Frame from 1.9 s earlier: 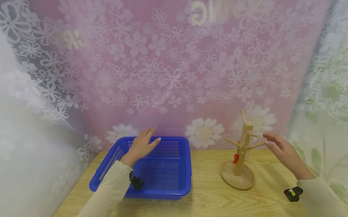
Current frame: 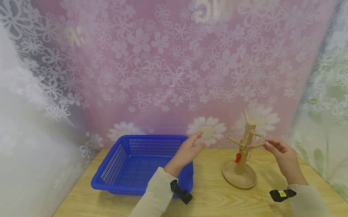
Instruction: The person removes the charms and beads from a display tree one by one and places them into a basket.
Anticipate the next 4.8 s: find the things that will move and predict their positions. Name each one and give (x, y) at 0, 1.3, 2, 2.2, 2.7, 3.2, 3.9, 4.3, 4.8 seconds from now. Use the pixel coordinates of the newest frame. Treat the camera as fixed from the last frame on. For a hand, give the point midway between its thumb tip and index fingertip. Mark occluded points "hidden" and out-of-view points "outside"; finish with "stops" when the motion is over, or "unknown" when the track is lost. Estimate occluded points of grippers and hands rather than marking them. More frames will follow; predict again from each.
left hand: (208, 135) (237, 152) (237, 156) (239, 156) (240, 155) (243, 157) stops

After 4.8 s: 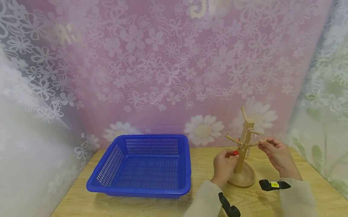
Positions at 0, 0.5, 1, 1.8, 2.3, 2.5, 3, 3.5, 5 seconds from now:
red keychain charm: (236, 153) (233, 150) (232, 148) (230, 142) (226, 138) (224, 137) (218, 132) (204, 128) (163, 136)
left hand: (241, 154) (238, 152) (237, 150) (235, 144) (231, 141) (229, 139) (223, 133) (209, 129) (168, 137)

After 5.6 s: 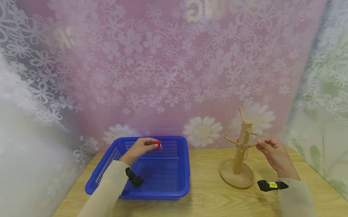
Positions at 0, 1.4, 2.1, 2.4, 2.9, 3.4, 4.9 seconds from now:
red keychain charm: (159, 143) (157, 158) (172, 174) stops
left hand: (163, 144) (160, 158) (163, 152) (169, 146) (182, 141) (195, 141) (236, 140)

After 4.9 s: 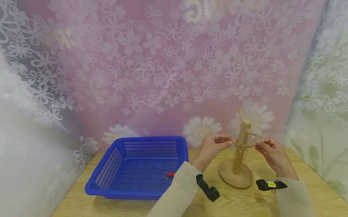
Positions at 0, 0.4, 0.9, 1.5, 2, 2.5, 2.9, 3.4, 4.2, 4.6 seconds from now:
pale pink bead bracelet: (245, 137) (245, 137) (245, 137) (245, 136) (246, 137) (247, 137) (251, 137) (254, 137) (255, 140) (243, 142)
left hand: (236, 140) (242, 139) (246, 138) (247, 138) (247, 136) (251, 133) (255, 132) (257, 132) (256, 134) (247, 135)

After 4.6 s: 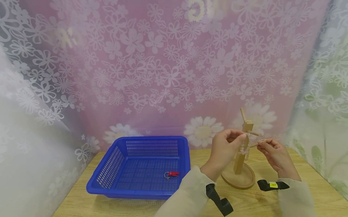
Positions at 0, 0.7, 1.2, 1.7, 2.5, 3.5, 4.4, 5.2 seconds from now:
pale pink bead bracelet: (245, 142) (221, 146) (201, 146) (186, 146) (170, 145) (158, 151) (157, 160) (159, 165)
left hand: (249, 135) (224, 138) (206, 139) (189, 139) (172, 138) (160, 146) (160, 152) (161, 148)

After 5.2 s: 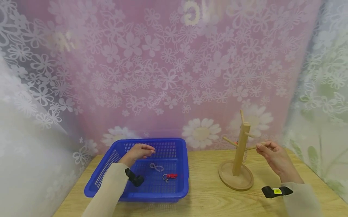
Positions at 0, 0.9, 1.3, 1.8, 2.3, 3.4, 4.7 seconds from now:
wooden display tree: (239, 155) (236, 154) (232, 154) (227, 153) stops
left hand: (159, 150) (162, 149) (163, 148) (166, 147) (172, 147) (197, 153) (205, 154)
right hand: (262, 146) (257, 149) (253, 150) (247, 152) unknown

